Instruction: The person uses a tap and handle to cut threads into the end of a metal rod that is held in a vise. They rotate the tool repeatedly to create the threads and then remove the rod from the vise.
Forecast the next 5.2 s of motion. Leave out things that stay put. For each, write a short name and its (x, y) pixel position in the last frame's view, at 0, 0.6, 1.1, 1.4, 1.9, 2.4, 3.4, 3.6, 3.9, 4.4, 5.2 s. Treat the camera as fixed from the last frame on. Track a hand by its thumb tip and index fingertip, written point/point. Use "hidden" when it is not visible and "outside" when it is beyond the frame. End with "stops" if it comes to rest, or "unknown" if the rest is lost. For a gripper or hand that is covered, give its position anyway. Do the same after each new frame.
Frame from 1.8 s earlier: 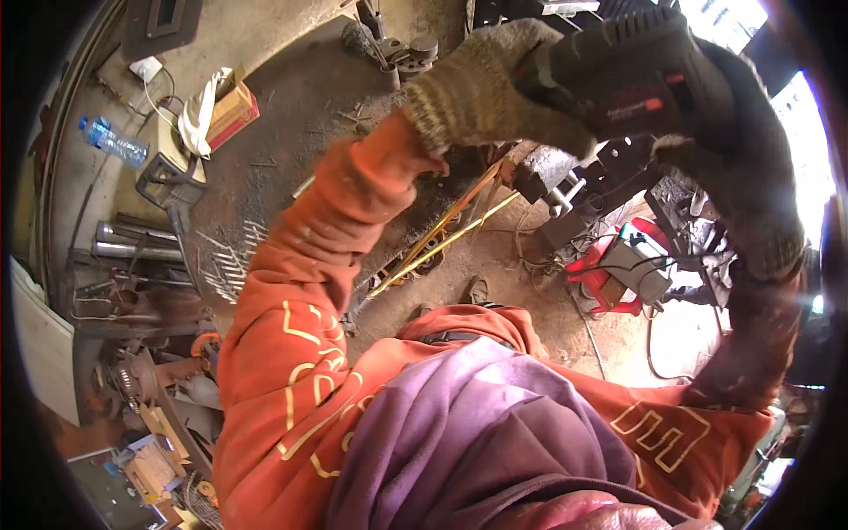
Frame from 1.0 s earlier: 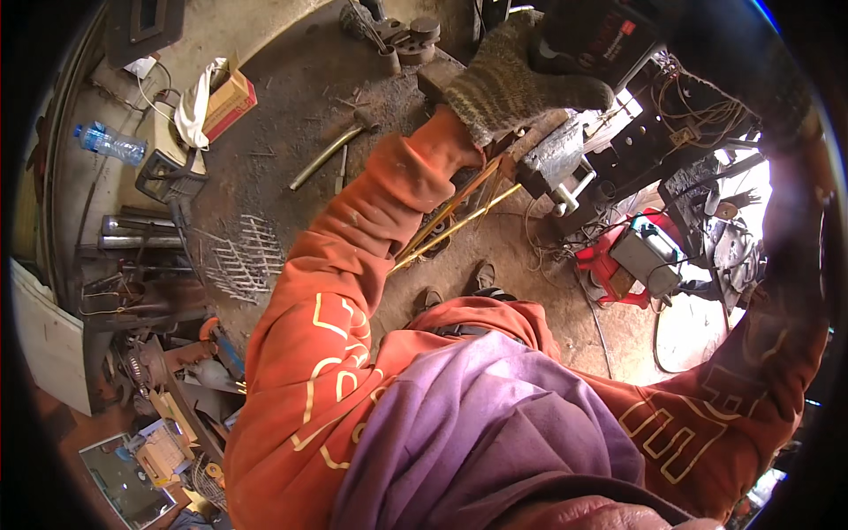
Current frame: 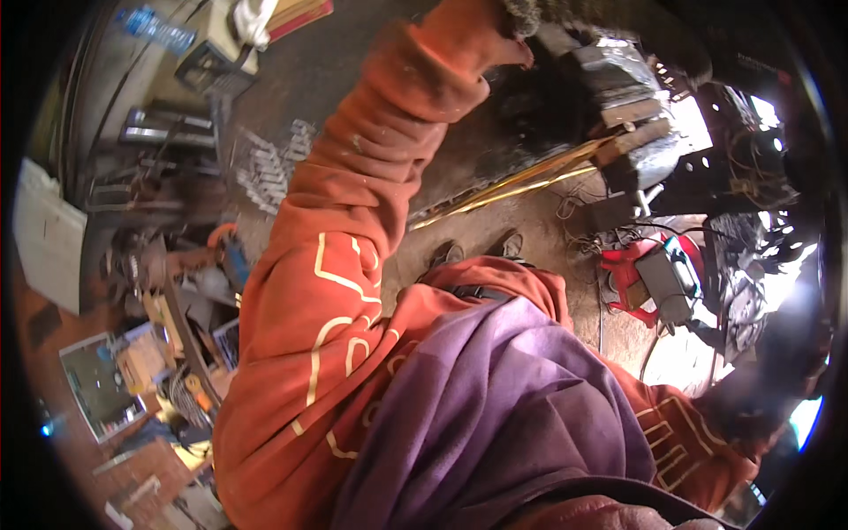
dark gray electric drill: (742, 69) (368, 228) (367, 206) (377, 188) (399, 100) stops
metal tap wrench with tap: (409, 97) (409, 97) (407, 126) (431, 90) (622, 86) (619, 87) (639, 112) (641, 113) (640, 112) (623, 128) (639, 114)
left hand: (697, 41)/(660, 1) (340, 126)/(355, 141) (353, 124)/(348, 144) (368, 123)/(349, 130) (468, 21)/(448, 21) (612, 72)/(604, 65) (637, 83)/(617, 82) (651, 85)/(631, 85) (667, 104)/(661, 103) (635, 147)/(625, 118) (627, 96)/(613, 90)
right hand: (735, 86)/(761, 52) (446, 156)/(441, 132) (411, 120)/(398, 111) (423, 93)/(430, 90) (612, 108)/(603, 80) (619, 104)/(613, 80) (640, 158)/(638, 125) (644, 167)/(637, 110) (624, 128)/(627, 115) (610, 104)/(605, 87) (625, 121)/(611, 124)

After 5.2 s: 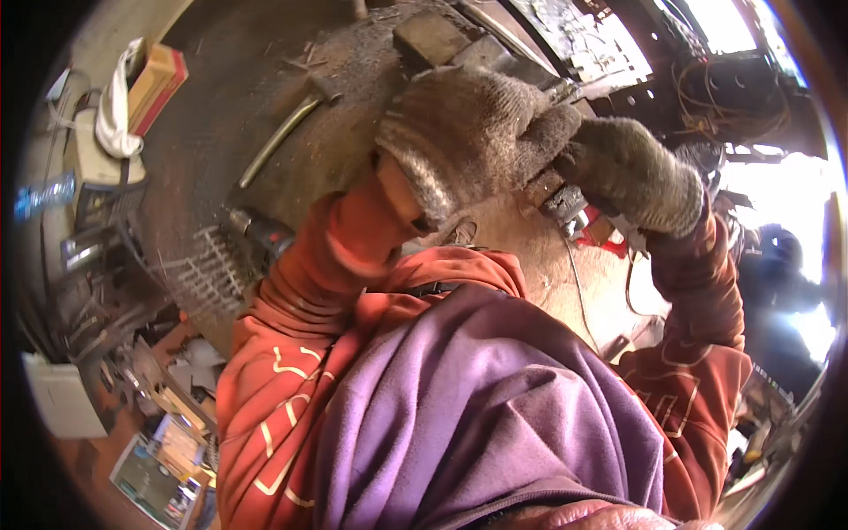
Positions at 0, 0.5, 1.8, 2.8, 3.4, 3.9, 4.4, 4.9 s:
metal tap wrench with tap: (563, 148) (579, 129) (548, 140) (553, 182) (547, 145) (560, 158) (562, 157) (568, 149)
left hand: (543, 125)/(523, 109) (647, 131)/(607, 118) (538, 125)/(520, 120) (561, 215)/(535, 163) (543, 84)/(527, 80) (618, 164)/(617, 123) (527, 80)/(536, 56) (600, 194)/(600, 150)
right hand: (543, 168)/(526, 161) (544, 171)/(563, 142) (546, 170)/(552, 175) (493, 96)/(491, 82) (554, 163)/(537, 143) (580, 90)/(587, 51) (564, 141)/(577, 73) (480, 25)/outside

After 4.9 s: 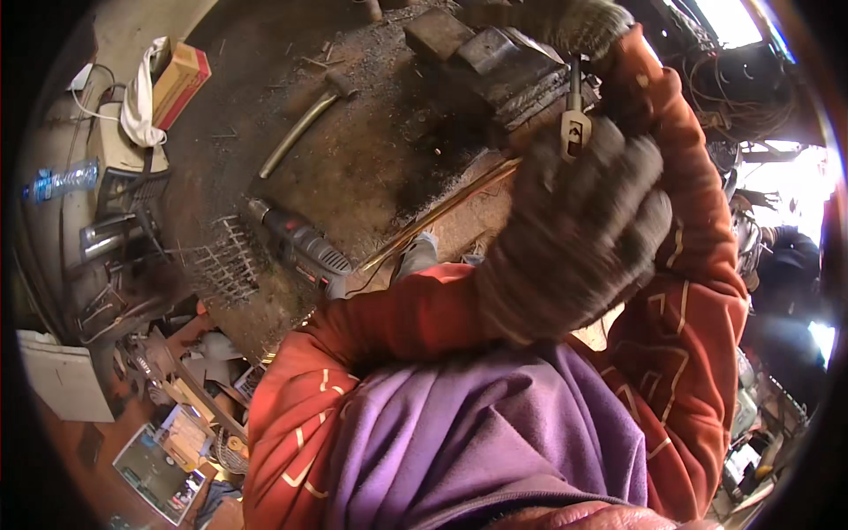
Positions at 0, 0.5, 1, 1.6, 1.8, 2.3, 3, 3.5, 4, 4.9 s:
metal tap wrench with tap: (574, 135) (570, 131) (566, 126) (545, 123) (538, 122) (514, 97) (533, 121) (566, 145) (528, 111) (554, 125)
left hand: (604, 178)/(599, 128) (588, 42)/(593, 31) (520, 97)/(517, 74) (536, 162)/(537, 112) (491, 27)/(503, 38) (599, 216)/(601, 200) (594, 222)/(611, 202) (617, 246)/(637, 188) (573, 34)/(583, 35) (623, 229)/(617, 212)
right hand: (490, 19)/outside (466, 176)/(539, 71) (534, 67)/(521, 28) (514, 52)/(496, 19) (613, 113)/(624, 61) (523, 178)/(582, 129) (531, 53)/(507, 21) (533, 69)/(512, 37) (542, 239)/(605, 187) (553, 73)/(538, 37)

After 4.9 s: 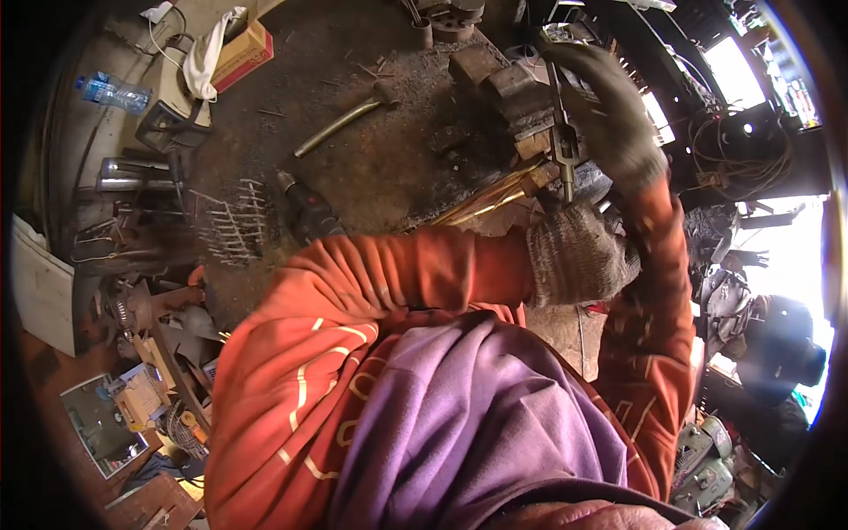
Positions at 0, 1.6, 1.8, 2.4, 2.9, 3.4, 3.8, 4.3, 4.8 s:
metal tap wrench with tap: (566, 142) hidden (556, 141) (526, 145) (564, 142) (562, 139) (565, 138) (569, 135) (556, 132)
left hand: (615, 243)/(611, 229) (623, 250)/(627, 240) (561, 236)/(557, 229) (632, 157)/(629, 153) (590, 287)/(596, 277) (531, 68)/(534, 67) (612, 241)/(613, 236) (571, 195)/(584, 148) (595, 280)/(597, 274)
right hand: (571, 98)/(564, 71) (457, 130)/(452, 123) (542, 97)/(551, 99) (538, 190)/(607, 169) (645, 173)/(643, 137) (619, 189)/(625, 175) (533, 196)/(594, 167) (531, 201)/(596, 169) (534, 204)/(591, 176)

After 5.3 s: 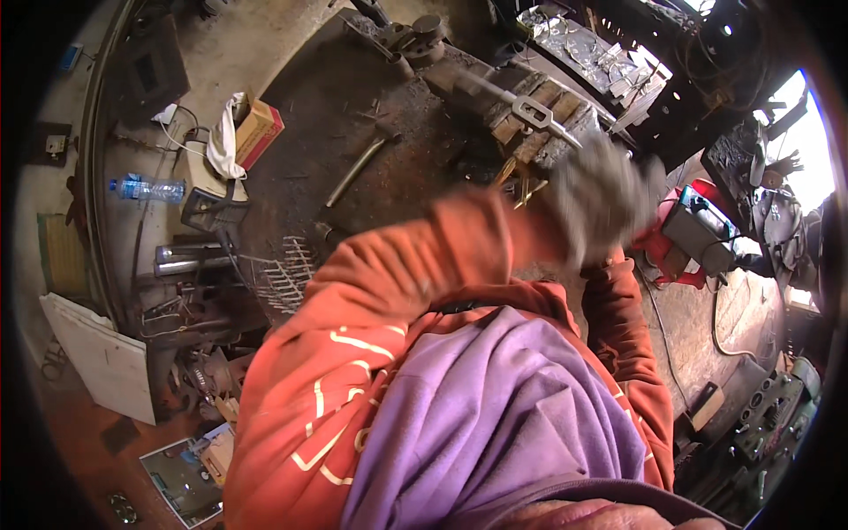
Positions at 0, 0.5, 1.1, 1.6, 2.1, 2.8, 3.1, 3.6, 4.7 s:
metal tap wrench with tap: (531, 113) (530, 113) (513, 124) (519, 87) (521, 111) (528, 124) (535, 109) (522, 112) (523, 116)
left hand: (625, 181)/(623, 163) (595, 179)/(598, 141) (449, 13)/(481, 29) (607, 97)/(620, 97) (493, 101)/(486, 94) (557, 116)/(544, 94) (533, 192)/(511, 160) (493, 143)/(493, 133) (553, 124)/(551, 111)
right hand: (551, 176)/(574, 141) (555, 177)/(599, 140) (545, 184)/(592, 136) (530, 167)/(578, 122) (538, 175)/(595, 129) (539, 175)/(598, 131) (544, 181)/(599, 136) (539, 175)/(599, 132) (544, 168)/(590, 134)

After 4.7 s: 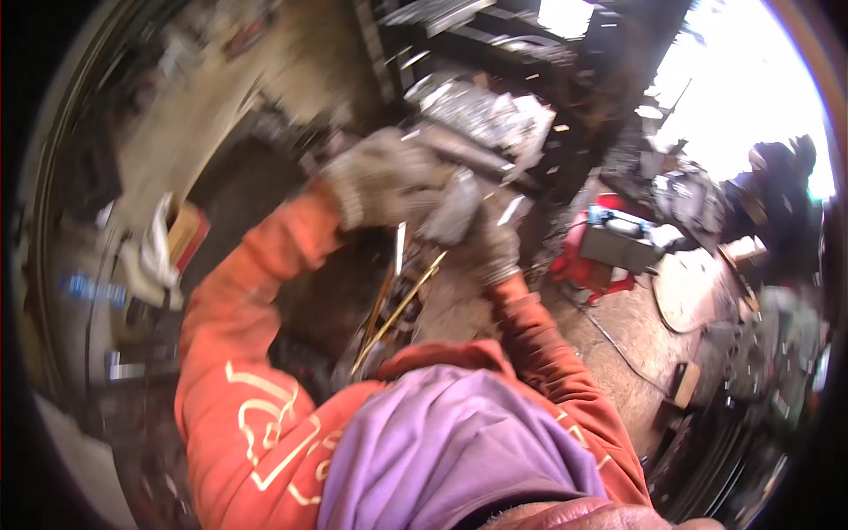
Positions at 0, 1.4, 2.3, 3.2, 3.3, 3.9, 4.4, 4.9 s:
metal tap wrench with tap: (404, 199) (398, 171) hidden (411, 187) (410, 188) (408, 193) (402, 203) (430, 188)
left hand: (431, 199)/(428, 188) (415, 268)/(412, 247) (412, 223)/(438, 200) (399, 269)/(449, 235) (418, 263)/(470, 242) (408, 181)/(424, 154) (410, 188)/(427, 167) (415, 192)/(424, 170)
right hand: (439, 237)/(475, 195) (403, 246)/(405, 202) (393, 242)/(395, 211) (405, 240)/(405, 206) (398, 245)/(399, 210) (389, 249)/(393, 212) (399, 244)/(398, 207) (395, 245)/(402, 213)

